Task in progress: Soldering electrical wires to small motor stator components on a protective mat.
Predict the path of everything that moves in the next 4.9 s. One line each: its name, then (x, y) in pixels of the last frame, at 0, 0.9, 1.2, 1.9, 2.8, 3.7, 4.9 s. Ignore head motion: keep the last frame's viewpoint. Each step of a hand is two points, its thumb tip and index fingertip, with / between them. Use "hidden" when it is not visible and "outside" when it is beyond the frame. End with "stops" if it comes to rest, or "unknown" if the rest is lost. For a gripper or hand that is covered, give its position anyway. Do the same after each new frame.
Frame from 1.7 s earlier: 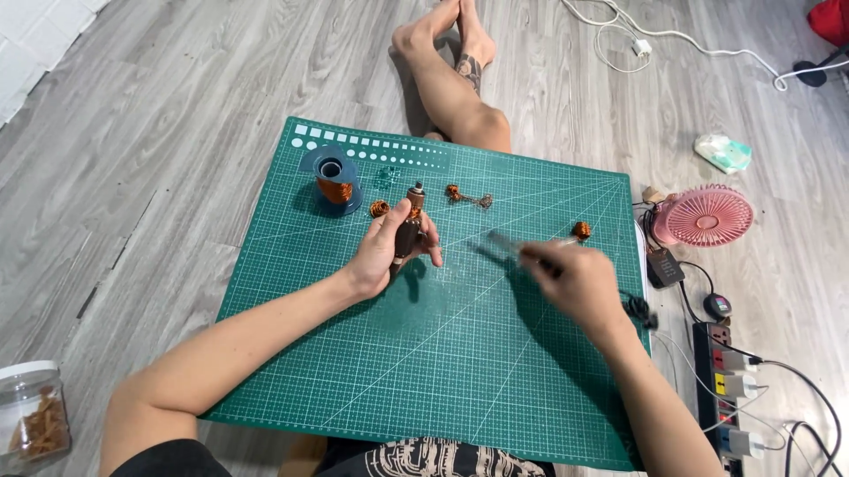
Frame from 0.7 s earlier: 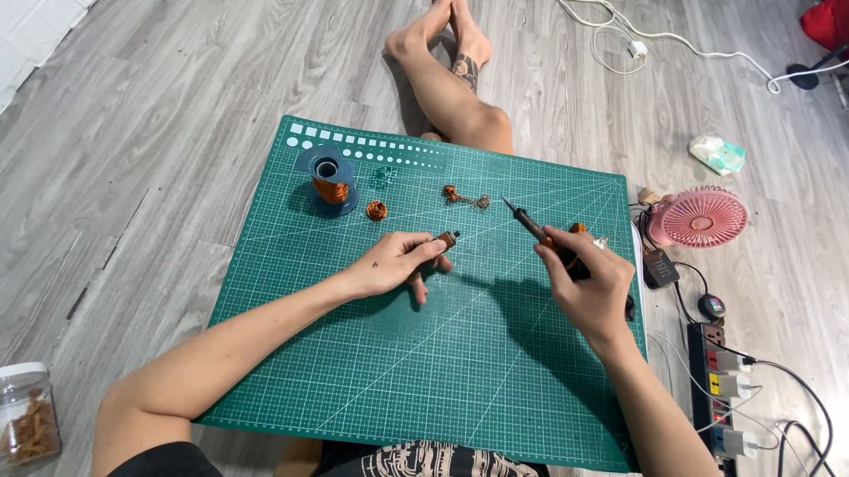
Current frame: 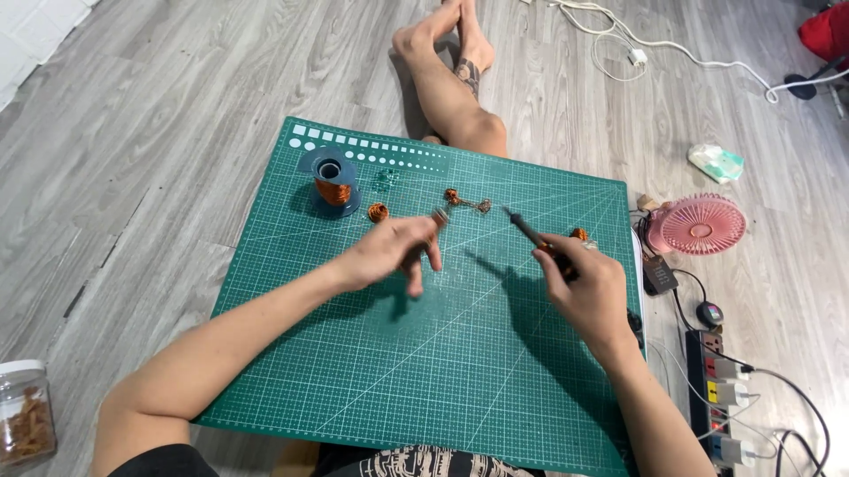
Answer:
black and orange soldering iron: (560, 261) (547, 267) (533, 314) (562, 265) (553, 262) (550, 263) (531, 283)
dark motor armature with copper windings: (421, 240) (432, 274) (432, 255) (438, 276) (435, 274) (429, 261) (412, 237)
left hand: (427, 217)/(430, 249) (450, 265)/(438, 294) (438, 234)/(440, 269) (453, 261)/(444, 292) (448, 257)/(440, 289) (445, 249)/(435, 276) (410, 208)/(426, 240)
right hand: (538, 256)/(539, 243) (528, 262)/(526, 247) (498, 316)/(489, 304) (532, 258)/(543, 246) (531, 258)/(536, 243) (526, 256)/(529, 243) (503, 279)/(511, 251)

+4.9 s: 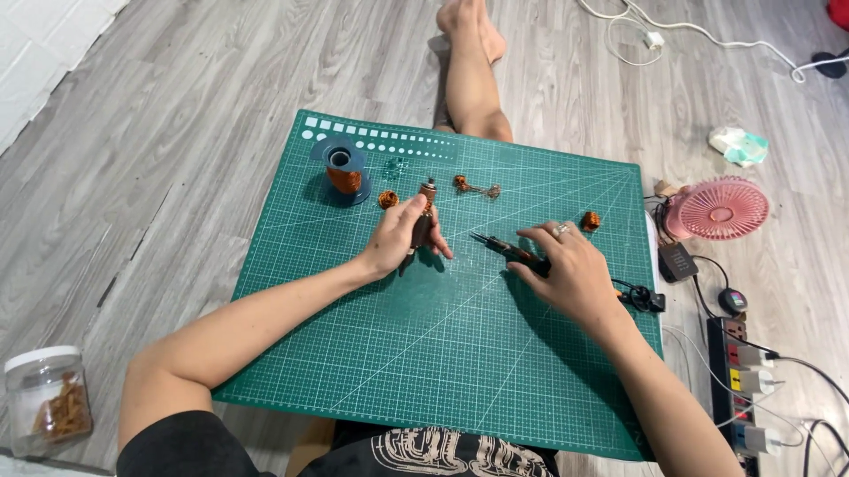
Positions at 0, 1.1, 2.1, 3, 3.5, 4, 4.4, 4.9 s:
dark motor armature with copper windings: (422, 224) (420, 219) (430, 230) (456, 276) (446, 259) (455, 266) (462, 295) (460, 277)
left hand: (419, 195)/(436, 227) (418, 192)/(438, 220) (435, 206)/(447, 231) (479, 286)/(470, 274) (473, 257)/(468, 254) (467, 268)/(474, 258) (472, 300)/(480, 283) (474, 285)/(481, 262)
right hand: (513, 262)/(521, 234) (580, 241)/(566, 231) (557, 237)/(563, 209) (472, 295)/(471, 253) (479, 278)/(481, 276) (486, 276)/(482, 285) (496, 262)/(494, 263) (494, 263)/(496, 271)

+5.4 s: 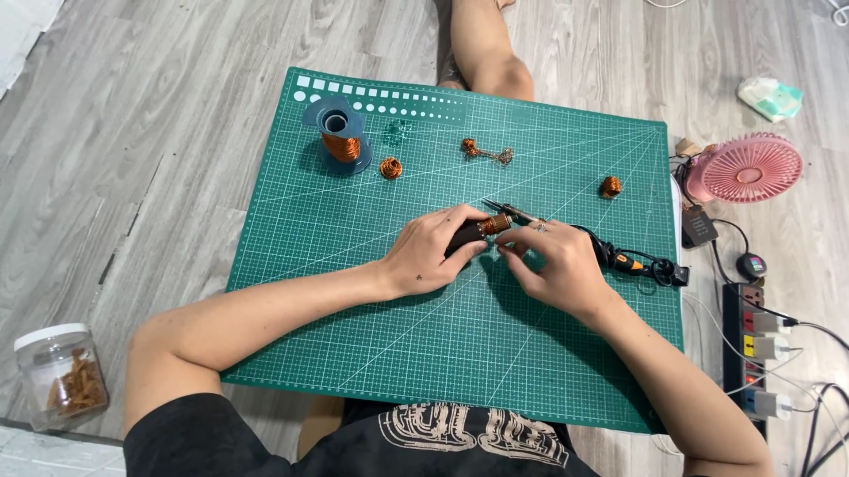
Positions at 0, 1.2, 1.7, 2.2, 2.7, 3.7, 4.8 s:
dark motor armature with copper windings: (467, 235) (463, 229) (471, 274) (471, 260) (464, 237) (468, 244) (473, 249)
left hand: (483, 243)/(485, 220) (481, 239)/(481, 214) (485, 285)/(495, 264) (486, 277)/(501, 245) (483, 246)/(486, 228) (486, 257)/(489, 232) (488, 256)/(493, 237)
right hand: (508, 249)/(502, 242) (509, 246)/(512, 195) (515, 233)/(514, 230) (517, 233)/(526, 235) (505, 259)/(502, 260) (505, 251)/(503, 254) (501, 253)/(506, 256)

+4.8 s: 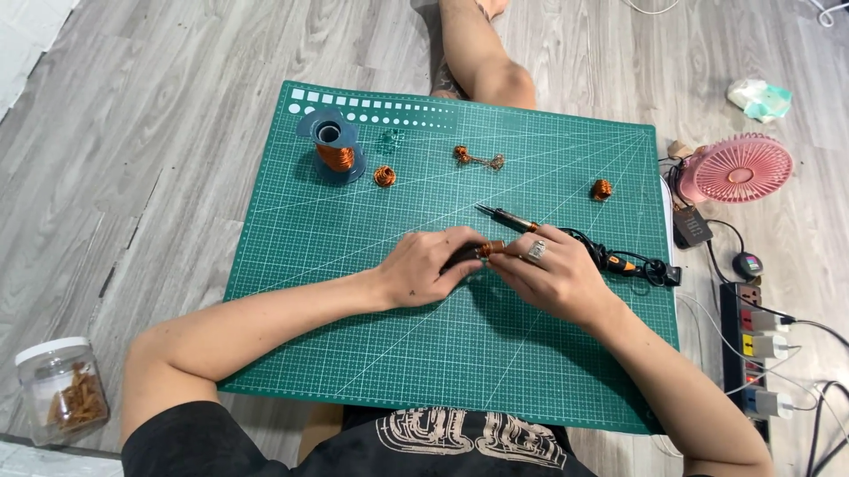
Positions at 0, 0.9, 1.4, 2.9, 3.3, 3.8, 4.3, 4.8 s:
black and orange soldering iron: (568, 240) (568, 240) (566, 248) (564, 256) (562, 256) (557, 256) (558, 253) (546, 241)
left hand: (480, 261)/(484, 242) (478, 286)/(491, 246) (475, 247)/(475, 232) (477, 264)/(479, 246) (476, 278)/(478, 252) (481, 287)/(480, 251) (482, 278)/(484, 258) (484, 278)/(487, 264)
right hand: (492, 258)/(497, 261) (508, 248)/(509, 253) (503, 260)/(496, 264) (504, 250)/(505, 254) (504, 245)/(499, 241) (495, 252)/(494, 249) (509, 248)/(499, 244) (525, 245)/(524, 235)

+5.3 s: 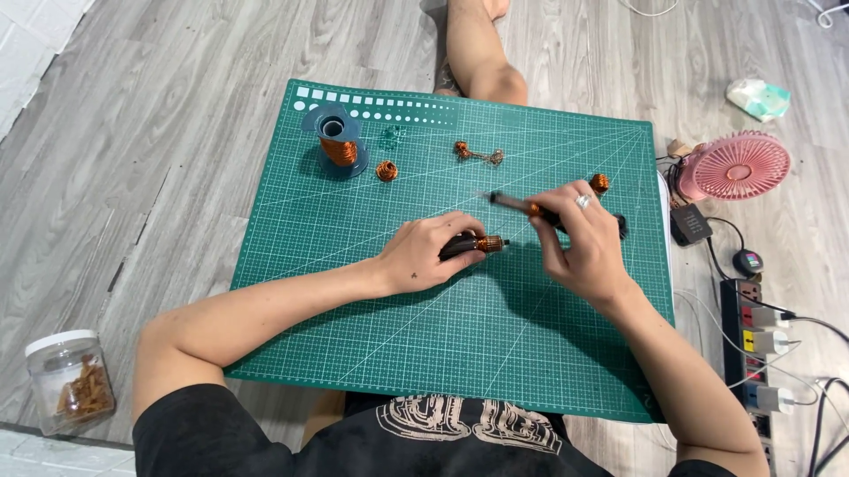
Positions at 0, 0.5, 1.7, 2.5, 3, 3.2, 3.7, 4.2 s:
black and orange soldering iron: (554, 217) (515, 264) (545, 223) (527, 256) (537, 237) (542, 224) (532, 240) (532, 245)
dark motor armature with copper windings: (460, 246) (449, 227) (429, 205) (427, 197) (429, 203) (427, 199) (443, 224) (431, 204)
left hand: (483, 253)/(483, 234) (470, 220)/(471, 209) (449, 200)/(449, 195) (427, 172)/(438, 178) (430, 174)/(442, 180) (428, 172)/(440, 177) (459, 210)/(473, 215) (430, 171)/(446, 180)
right hand: (534, 211)/(526, 200) (490, 263)/(485, 262) (524, 219)/(524, 208) (499, 263)/(500, 255) (518, 232)/(521, 224) (526, 221)/(530, 214) (513, 240)/(508, 232) (508, 239)/(504, 233)

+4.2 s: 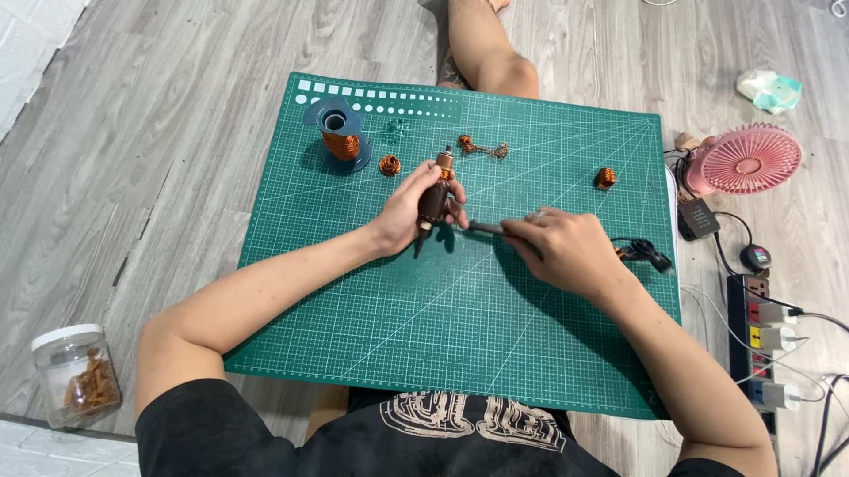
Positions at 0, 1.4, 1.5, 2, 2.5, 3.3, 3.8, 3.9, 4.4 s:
left hand: (433, 166)/(449, 174) (435, 173)/(448, 177) (435, 173)/(445, 177) (447, 187)/(437, 173) (453, 194)/(458, 182) (440, 182)/(440, 168) (444, 184)/(443, 171) (444, 184)/(443, 172) (434, 174)/(433, 165)
right hand: (512, 234)/(507, 228) (501, 247)/(502, 237) (507, 245)/(506, 235) (523, 237)/(517, 222) (508, 259)/(503, 249) (512, 256)/(510, 245) (521, 256)/(521, 244) (516, 251)/(519, 240) (498, 237)/(502, 231)

